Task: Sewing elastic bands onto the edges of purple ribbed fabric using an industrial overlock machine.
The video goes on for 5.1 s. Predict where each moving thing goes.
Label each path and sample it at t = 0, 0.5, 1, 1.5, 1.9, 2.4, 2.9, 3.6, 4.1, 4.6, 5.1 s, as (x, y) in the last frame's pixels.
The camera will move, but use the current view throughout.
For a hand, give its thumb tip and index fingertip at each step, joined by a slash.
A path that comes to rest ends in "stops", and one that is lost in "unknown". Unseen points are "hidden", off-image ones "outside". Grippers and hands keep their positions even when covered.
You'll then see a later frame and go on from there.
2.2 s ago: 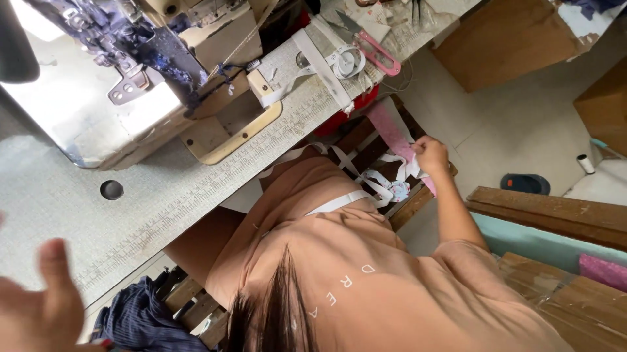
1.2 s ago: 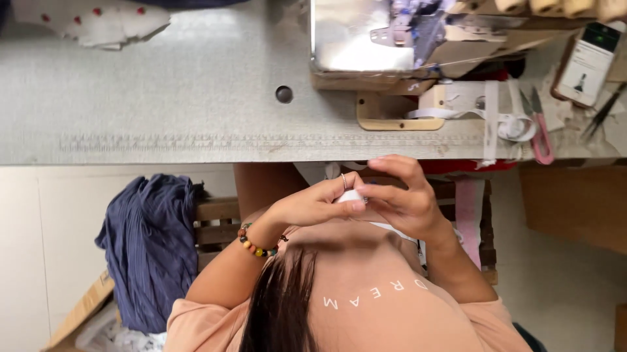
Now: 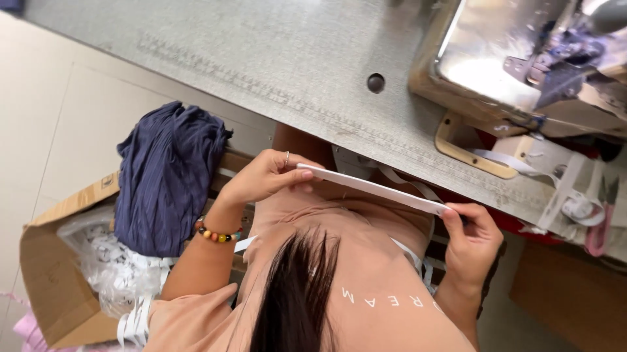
white elastic band loop: (372, 189) (374, 196) (341, 179) (298, 192) (320, 196) (328, 184) (352, 190) (357, 179) (314, 175) (354, 198) (340, 188)
purple ribbed pants: (171, 176) (171, 176) (171, 176) (171, 176) (165, 176) (258, 210) (312, 211) (300, 191) (292, 199) (301, 172) (302, 163)
left hand: (311, 175)/(323, 171) (312, 177)/(314, 170) (302, 177)/(304, 176) (287, 196)/(292, 198) (204, 161)/(198, 155) (309, 254)/(314, 248) (312, 190)/(304, 183) (287, 157)/(293, 139) (310, 163)/(302, 162) (307, 177)/(304, 190) (323, 183)/(329, 183)
right hand: (444, 208)/(450, 205) (439, 213)/(441, 212) (382, 191)/(397, 176) (297, 192)/(297, 192) (319, 197)/(317, 200) (327, 188)/(321, 191) (348, 196)/(349, 194) (358, 181)/(364, 179) (316, 174)/(320, 172) (355, 199)/(356, 197) (347, 193)/(340, 191)

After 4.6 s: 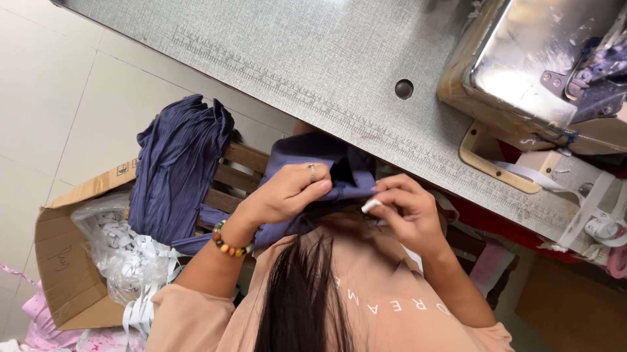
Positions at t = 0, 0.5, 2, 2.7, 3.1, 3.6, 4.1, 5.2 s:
white elastic band loop: (371, 205) (358, 195) (363, 206) (401, 191) (469, 165) (503, 116) (502, 114) (535, 102)
purple ribbed pants: (318, 176) (325, 166) (326, 169) (368, 202) (477, 195) (513, 151) (510, 149) (420, 112)
left hand: (327, 182)/(322, 194) (341, 188)/(347, 189) (354, 206)/(355, 200) (387, 180)/(391, 173) (523, 109)/(529, 107) (576, 27)/(591, 31) (589, 21)/(611, 18) outside
right hand: (372, 207)/(373, 205) (365, 200)/(358, 198) (358, 209)/(369, 192) (425, 188)/(424, 185) (511, 143)/(520, 137) (574, 101)/(588, 124) (571, 99)/(603, 109) (459, 175)/(453, 177)

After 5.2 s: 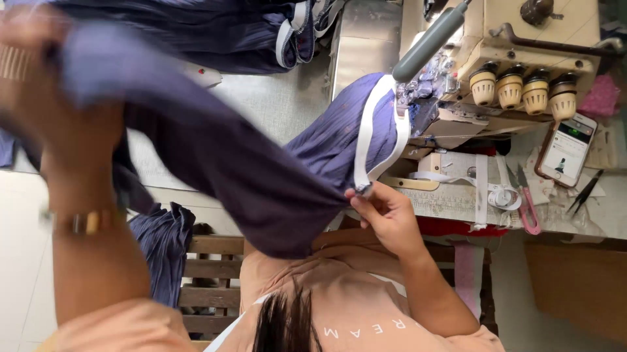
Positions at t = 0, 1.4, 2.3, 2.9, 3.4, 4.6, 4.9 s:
white elastic band loop: (377, 132) (378, 114) (392, 132) (395, 137) (397, 134) (340, 158) (389, 156)
purple ribbed pants: (260, 171) (239, 118) (265, 131) (258, 115) (256, 110) (249, 143) (238, 131)
left hand: (101, 51)/(73, 34) (339, 178)/(338, 176) (326, 217)/(327, 207) (383, 195)/(406, 168) (381, 193)/(358, 186) (203, 100)/(199, 97) (379, 148)/(377, 149)
right hand: (355, 199)/(352, 202) (359, 189)/(363, 159) (413, 187)/(406, 188) (380, 213)/(387, 194) (390, 199)/(387, 195) (367, 182)/(355, 180) (383, 218)/(376, 221)

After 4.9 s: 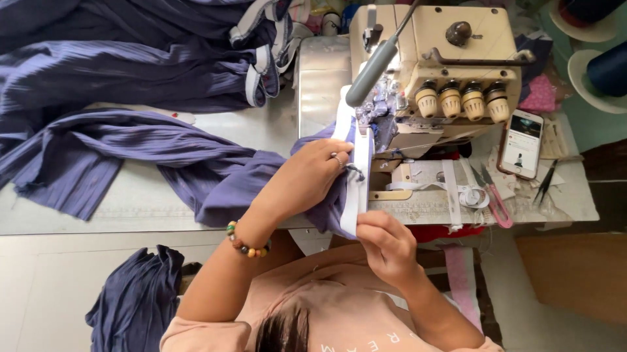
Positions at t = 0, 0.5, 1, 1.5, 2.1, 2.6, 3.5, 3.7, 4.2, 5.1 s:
white elastic band loop: (355, 171) (365, 171) (356, 134) (324, 134) (338, 184) (349, 228) (360, 196) (352, 174) (339, 163) (354, 155)
purple ribbed pants: (211, 166) (223, 153) (228, 131) (190, 138) (186, 180) (225, 170) (233, 158) (231, 145) (212, 149) (235, 159)
left hand: (344, 165)/(343, 166) (343, 167)/(351, 154) (332, 101)/(335, 95) (291, 187)/(306, 177) (300, 276)/(305, 262) (321, 200)/(323, 208) (322, 163)/(330, 166) (309, 136)/(318, 142) (328, 212)/(315, 152) (365, 170)/(367, 167)
right hand: (358, 230)/(352, 234) (378, 238)/(373, 239) (371, 159)/(364, 161) (369, 158)/(352, 140) (306, 265)/(304, 252) (365, 317)/(359, 310) (386, 249)/(379, 251) (379, 210)/(373, 213) (368, 155)/(366, 148) (360, 186)/(372, 194)

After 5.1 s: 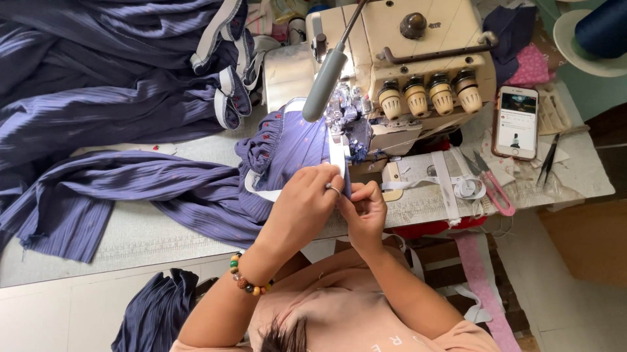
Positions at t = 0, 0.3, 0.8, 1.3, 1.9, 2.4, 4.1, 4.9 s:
white elastic band loop: (328, 166) (329, 170) (326, 160) (318, 163) (294, 156) (288, 152) (281, 183) (255, 202)
purple ribbed pants: (206, 191) (200, 194) (202, 187) (202, 188) (261, 233) (333, 243) (387, 221) (205, 198)
left hand: (335, 184)/(339, 180) (338, 192)/(344, 186) (339, 178)/(340, 179) (330, 176)/(335, 177) (272, 281)/(271, 256) (262, 175)/(248, 157) (256, 253)/(253, 247) (221, 320)/(217, 324)
right hand: (341, 195)/(354, 202) (341, 204)/(352, 201) (337, 204)/(343, 203) (336, 200)/(339, 199) (313, 308)/(306, 276) (366, 285)/(361, 256) (511, 335)/(503, 297) (37, 100)/(100, 47)

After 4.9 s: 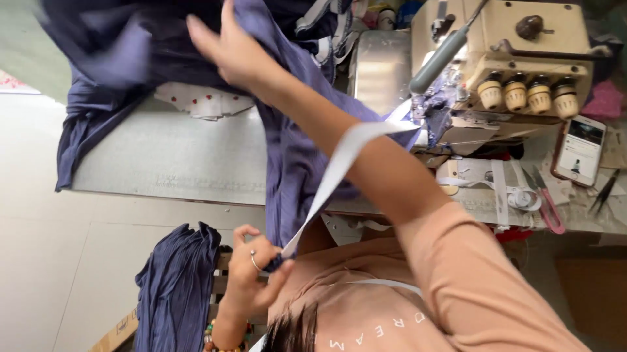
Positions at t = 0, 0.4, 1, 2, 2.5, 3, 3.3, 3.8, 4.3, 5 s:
white elastic band loop: (341, 161) (339, 188) (334, 165) (390, 186) (414, 192) (414, 173) (405, 143) (379, 152) (410, 181) (422, 212)
purple ribbed pants: (299, 147) (297, 146) (308, 153) (305, 158) (300, 137) (299, 123) (290, 103) (290, 115) (313, 152) (335, 158)
left hand: (291, 260)/(285, 263) (282, 237)/(277, 242) (264, 198)/(261, 197) (274, 253)/(261, 210) (384, 153)/(398, 152) (384, 137)/(401, 133) (380, 102)/(384, 101) (363, 212)/(367, 136) (381, 253)/(414, 235) (367, 211)/(393, 211)
right hand: (189, 22)/outside (340, 183)/(334, 169) (392, 225)/(397, 210) (395, 191)/(388, 191) (419, 232)/(421, 233) (417, 207)/(417, 210) (415, 159)/(413, 164) (417, 144)/(405, 133) (391, 260)/(370, 249) (415, 315)/(413, 305)

